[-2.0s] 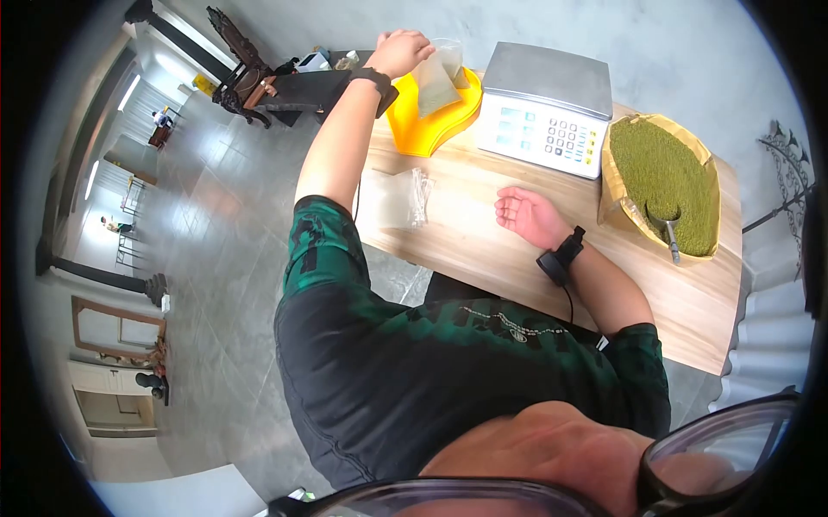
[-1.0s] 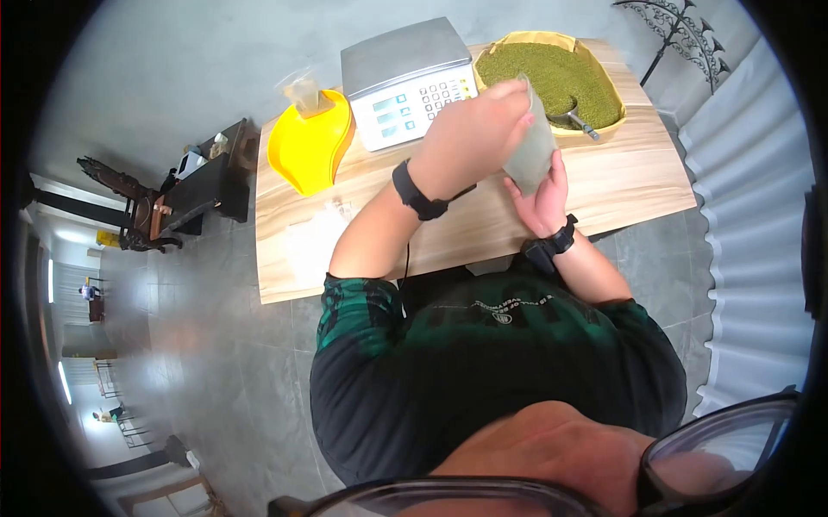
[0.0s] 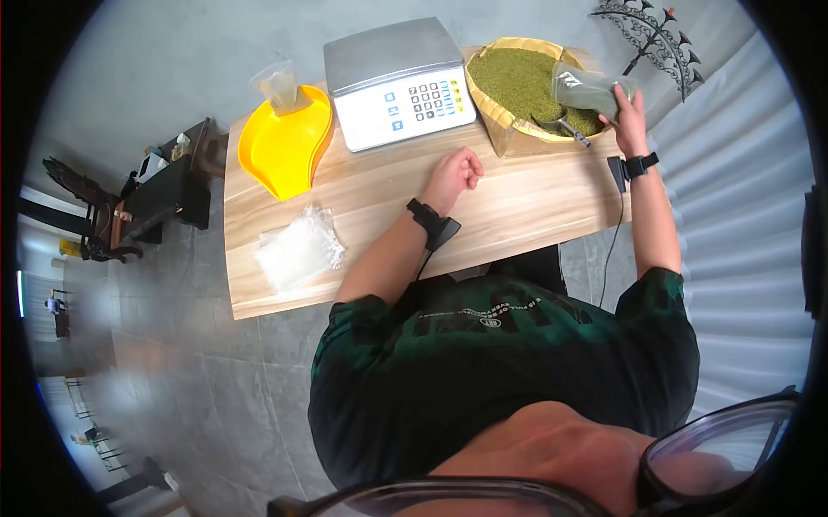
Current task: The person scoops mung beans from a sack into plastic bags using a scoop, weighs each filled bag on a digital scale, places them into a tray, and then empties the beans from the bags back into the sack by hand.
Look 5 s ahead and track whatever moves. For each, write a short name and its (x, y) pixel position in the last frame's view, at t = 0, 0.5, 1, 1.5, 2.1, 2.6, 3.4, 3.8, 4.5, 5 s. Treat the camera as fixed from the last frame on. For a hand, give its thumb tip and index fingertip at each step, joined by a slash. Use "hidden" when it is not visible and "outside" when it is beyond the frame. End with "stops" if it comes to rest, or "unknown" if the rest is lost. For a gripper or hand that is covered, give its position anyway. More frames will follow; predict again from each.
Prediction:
clear plastic bag for mung beans: (589, 89) (569, 75) (566, 58) (572, 47) (568, 49) (450, 142) (299, 257) (298, 243) stops
clear plastic bag for mung beans: (278, 88) (278, 88) (278, 88) (278, 88) (278, 88) (278, 88) (278, 88) (278, 88) (275, 96) (420, 165)
left hand: (465, 150)/(475, 166) (461, 146)/(475, 164) (458, 144)/(474, 163) (456, 142)/(474, 164) (456, 144)/(479, 167) (444, 165)/(438, 142) (321, 267)/(301, 241) (270, 154)/(259, 150) (266, 77)/(256, 82) (417, 115)/(407, 126)
right hand: (617, 85)/(616, 84) (577, 45)/(584, 36) (559, 19)/(562, 7) (572, 20)/(575, 1) (578, 22)/(575, 12) (479, 117)/(467, 109) (419, 180)/(410, 193) (416, 182)/(409, 195) (418, 182)/(411, 196) (447, 154)/(415, 162)

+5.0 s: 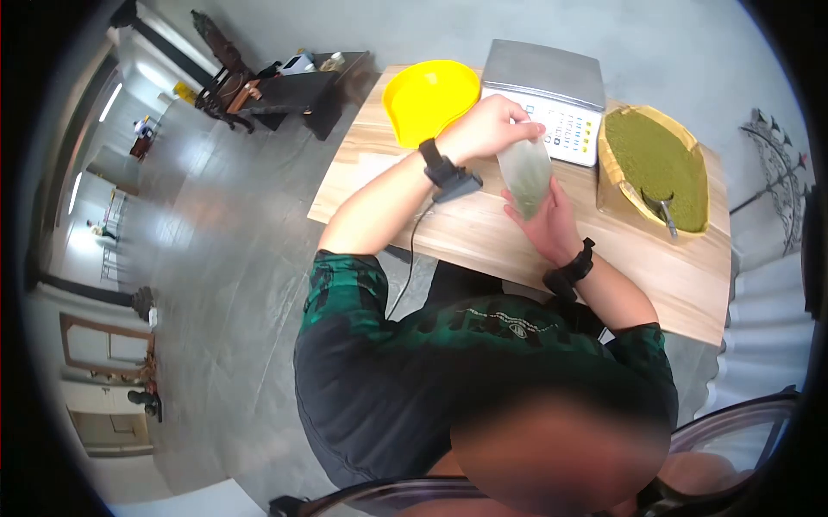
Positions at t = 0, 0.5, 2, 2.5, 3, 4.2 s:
clear plastic bag for mung beans: (525, 173) (612, 243) (679, 154) (683, 152) (697, 166) (703, 144)
left hand: (539, 128)/(529, 135) (595, 192)/(591, 201) (571, 201)/(570, 217) stops
right hand: (552, 177)/(523, 171) (644, 267)/(626, 247) (689, 117)/(700, 109) (692, 122)/(701, 109) (710, 118)/(719, 123) (726, 153)/(729, 150)

